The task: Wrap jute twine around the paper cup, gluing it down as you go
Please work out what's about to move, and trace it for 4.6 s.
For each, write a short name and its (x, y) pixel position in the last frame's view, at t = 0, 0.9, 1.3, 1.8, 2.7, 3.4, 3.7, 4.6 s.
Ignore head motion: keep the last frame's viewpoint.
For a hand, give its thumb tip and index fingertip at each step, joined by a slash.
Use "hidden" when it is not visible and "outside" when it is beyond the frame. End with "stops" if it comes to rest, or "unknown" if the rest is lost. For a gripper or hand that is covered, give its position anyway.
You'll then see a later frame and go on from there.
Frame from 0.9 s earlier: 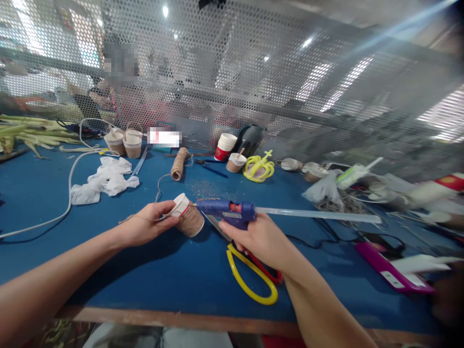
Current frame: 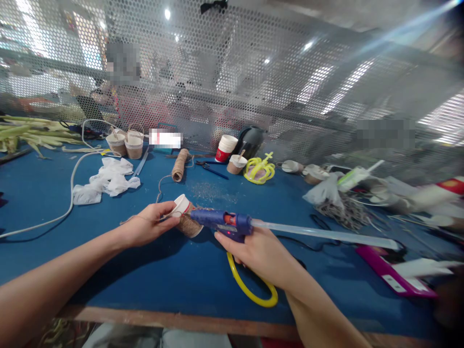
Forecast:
twine-wrapped paper cup: (187, 217) (187, 217) (188, 218) (188, 217) (189, 217) (188, 216) (187, 216) (194, 223)
blue hot glue gun: (224, 222) (224, 222) (229, 214) (229, 214) (228, 208) (217, 186) (217, 187) (220, 191)
jute twine strand: (160, 191) (159, 191) (160, 191) (160, 191) (159, 191) (156, 190) (155, 190) (186, 187)
right hand: (219, 232)/(233, 250) (219, 231)/(233, 250) (222, 227)/(235, 244) (224, 225)/(231, 239) (221, 220)/(230, 235) (218, 184)/(220, 189) (178, 209)/(176, 195) (200, 194)/(203, 199)

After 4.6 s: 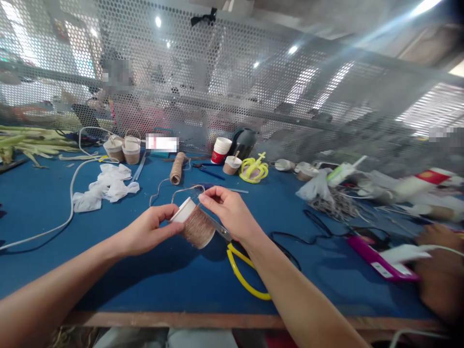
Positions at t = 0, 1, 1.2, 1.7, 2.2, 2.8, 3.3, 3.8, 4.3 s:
twine-wrapped paper cup: (194, 223) (195, 221) (193, 219) (185, 222) (187, 224) (185, 228) (195, 231) (210, 233) (195, 214)
jute twine strand: (185, 189) (189, 192) (189, 190) (181, 193) (184, 193) (182, 194) (169, 197) (161, 201) (162, 193)
left hand: (184, 223)/(182, 229) (183, 223)/(189, 222) (185, 234)/(189, 222) (190, 228)/(189, 229) (187, 229)/(188, 229) (188, 228)/(191, 232) (189, 233)/(190, 239) (192, 247)/(201, 248) (185, 223)/(185, 228)
right hand: (199, 196)/(202, 200) (201, 197)/(204, 206) (202, 198)/(203, 205) (191, 211)/(191, 215) (191, 210)/(194, 214) (189, 213)/(191, 217) (184, 205)/(185, 205) (174, 201)/(170, 202) (216, 196)/(217, 192)

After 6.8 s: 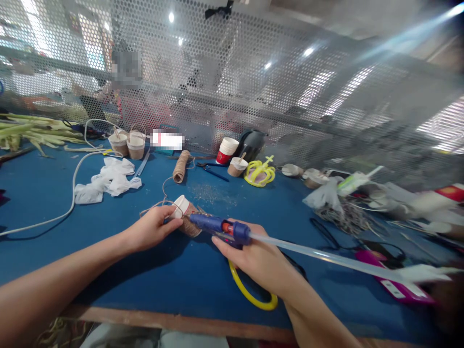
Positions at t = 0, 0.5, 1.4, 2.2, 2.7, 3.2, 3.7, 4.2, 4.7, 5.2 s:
blue hot glue gun: (223, 228) (225, 226) (230, 219) (230, 219) (225, 226) (230, 219) (231, 212) (227, 223) (229, 221) (229, 210)
right hand: (217, 235)/(222, 243) (218, 234)/(223, 243) (222, 228)/(234, 244) (222, 228)/(233, 246) (217, 234)/(229, 249) (221, 230)/(237, 249) (222, 224)/(237, 244) (219, 233)/(234, 252) (220, 233)/(237, 252) (220, 222)/(229, 237)

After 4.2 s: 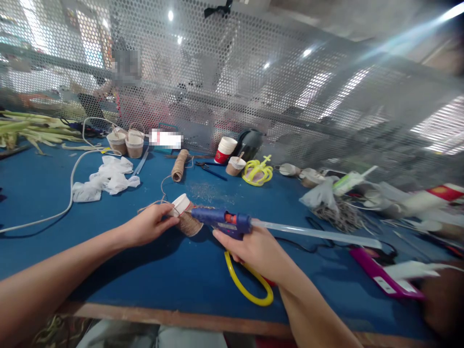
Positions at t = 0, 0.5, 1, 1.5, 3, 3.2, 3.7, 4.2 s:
twine-wrapped paper cup: (187, 216) (188, 216) (188, 217) (186, 210) (195, 223) (195, 224) (194, 223) (191, 221)
blue hot glue gun: (224, 220) (226, 218) (226, 208) (224, 188) hidden hidden (225, 194) (225, 194)
jute twine strand: (162, 196) (163, 196) (162, 196) (161, 191) (196, 185) stops
left hand: (179, 219)/(174, 225) (179, 218)/(174, 225) (178, 218)/(175, 225) (176, 214)/(175, 221) (181, 223)/(181, 229) (181, 225)/(183, 229) (180, 225)/(191, 222) (184, 233)/(184, 223)
right hand: (216, 230)/(231, 248) (218, 230)/(233, 249) (217, 220)/(226, 235) (222, 188)/(222, 198) (200, 195)/(203, 201) (200, 197)/(203, 201) (202, 195)/(204, 206) (200, 198)/(199, 204)

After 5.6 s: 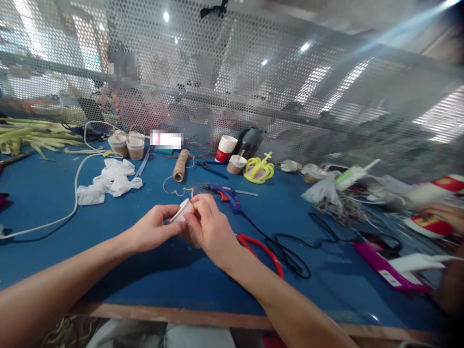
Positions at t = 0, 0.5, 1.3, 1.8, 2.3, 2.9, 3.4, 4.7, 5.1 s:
twine-wrapped paper cup: (188, 223) (197, 232) (200, 219) (191, 213) stops
blue hot glue gun: (225, 193) (225, 193) (223, 193) (229, 187) (226, 210) (223, 219) (224, 217) (223, 221) (230, 213)
jute twine strand: (186, 190) (177, 187) (169, 191) stops
left hand: (188, 225)/(191, 228) (193, 234)/(195, 238) (188, 222)/(193, 225) (184, 215)/(186, 217) (184, 215)/(187, 217) (184, 216)/(187, 218) (184, 215)/(188, 214) stops
right hand: (188, 213)/(189, 215) (188, 199)/(187, 202) (224, 192)/(226, 192) (225, 199)/(226, 198) (220, 222)/(231, 237) (222, 227)/(219, 235) (224, 226)/(222, 232) (222, 229)/(224, 237) (224, 224)/(241, 246)

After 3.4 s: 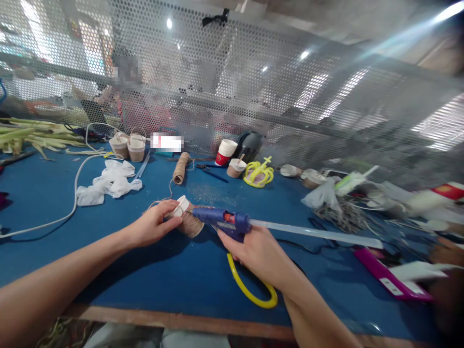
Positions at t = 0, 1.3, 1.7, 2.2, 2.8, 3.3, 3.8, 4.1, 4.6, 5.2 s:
blue hot glue gun: (223, 220) (222, 225) (229, 217) (229, 217) (230, 211) (230, 213) (231, 214) (231, 214) (228, 221) (230, 218)
right hand: (222, 229)/(220, 236) (221, 232)/(223, 241) (223, 227)/(240, 251) (222, 229)/(237, 250) (224, 223)/(244, 248) (224, 224)/(244, 248) (223, 227)/(243, 248) (224, 225)/(243, 249) (221, 231)/(232, 249) (221, 229)/(235, 248)

